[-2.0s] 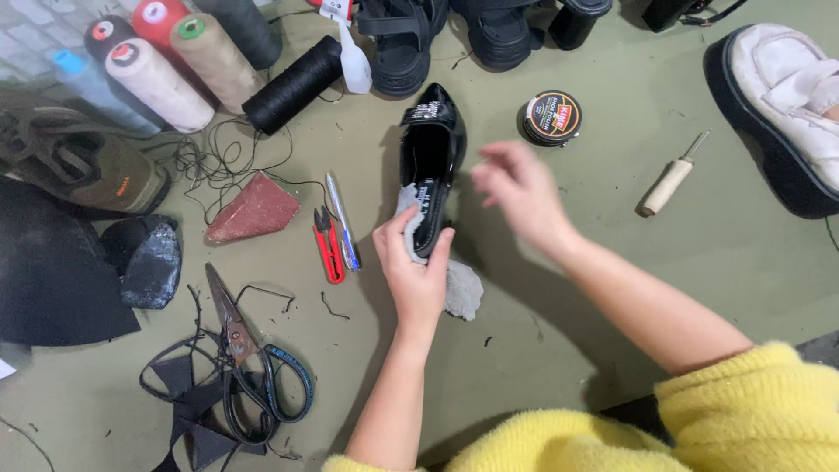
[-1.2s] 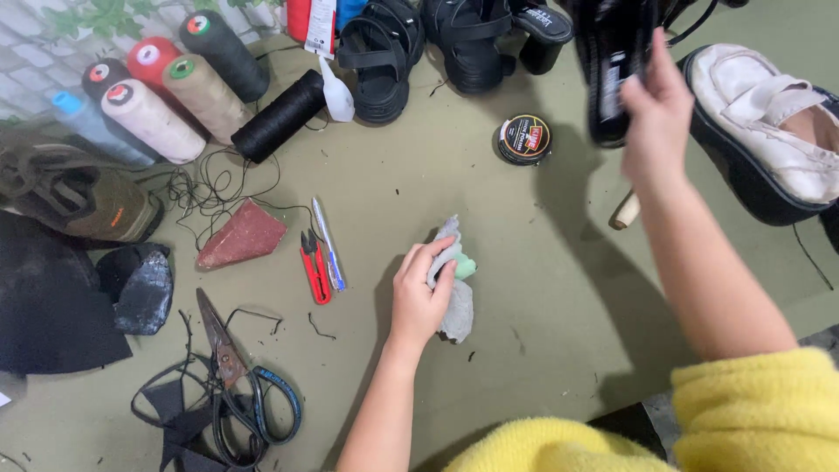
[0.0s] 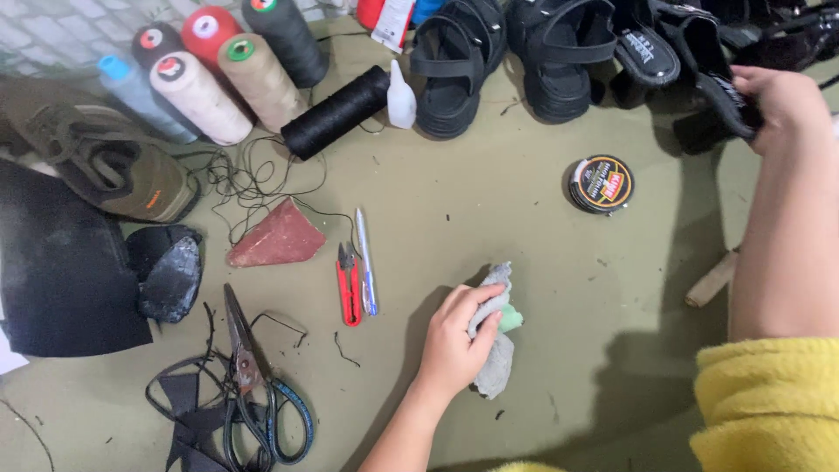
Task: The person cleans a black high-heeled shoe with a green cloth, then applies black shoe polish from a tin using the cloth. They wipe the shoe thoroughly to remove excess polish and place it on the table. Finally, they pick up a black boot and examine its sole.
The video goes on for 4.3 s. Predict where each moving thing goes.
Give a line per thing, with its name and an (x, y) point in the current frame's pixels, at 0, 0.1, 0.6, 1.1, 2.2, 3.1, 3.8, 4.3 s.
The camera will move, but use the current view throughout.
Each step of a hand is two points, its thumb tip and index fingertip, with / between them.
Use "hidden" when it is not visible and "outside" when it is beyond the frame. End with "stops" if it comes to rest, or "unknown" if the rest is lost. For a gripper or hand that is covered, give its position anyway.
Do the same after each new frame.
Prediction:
black patent high-heeled shoe: (708, 72) (711, 67) (713, 44) stops
black strappy sandal: (560, 55) (560, 55) (560, 55) (560, 55) (560, 55) (549, 39) (564, 46) (564, 46)
right hand: (734, 85)/(726, 66) (733, 75)/(731, 52) (740, 47)/(754, 16) (724, 42)/(733, 6) (616, 44)/(629, 17) (539, 78)/(554, 4) (444, 116)/(482, 42) (445, 140)/(484, 39)

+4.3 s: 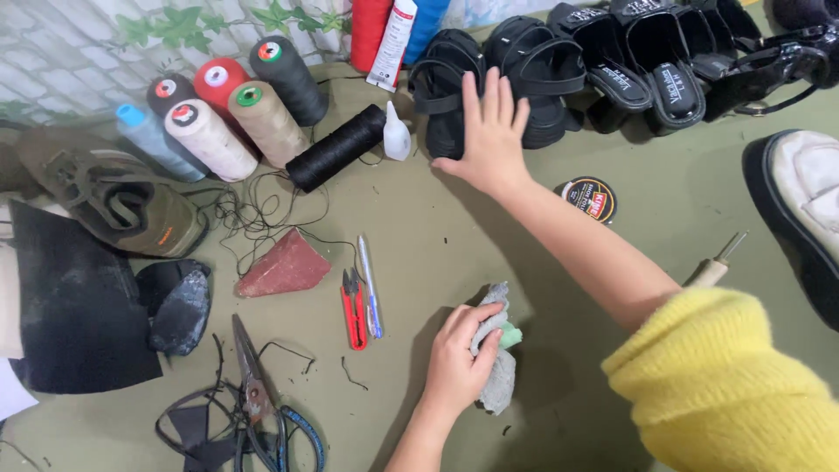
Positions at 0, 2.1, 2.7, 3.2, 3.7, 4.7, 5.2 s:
grey and green cloth: (497, 347) (499, 384) stops
black strappy sandal: (447, 89) (476, 99) (476, 99) (476, 99) (476, 99) (476, 99) hidden
black ridged-sole shoe with loose thread: hidden hidden hidden (18, 385) (366, 239) (433, 215) (443, 204)

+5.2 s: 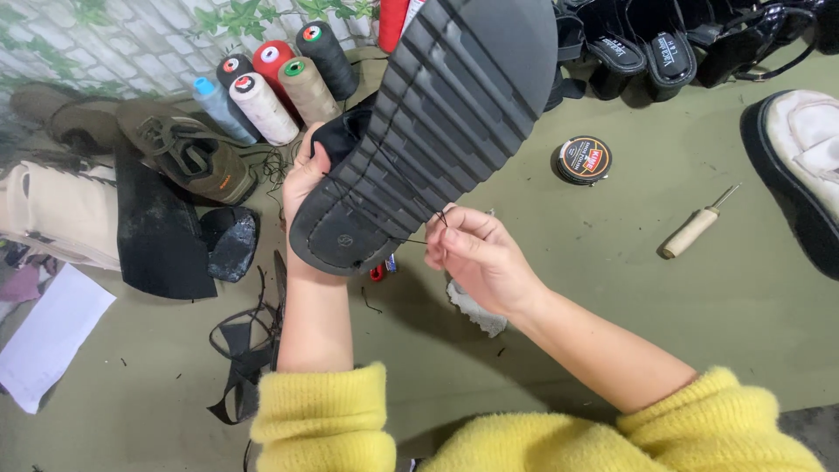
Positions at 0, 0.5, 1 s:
right hand: (444, 228)/(435, 237) (462, 222)/(449, 233) (505, 209)/(489, 223)

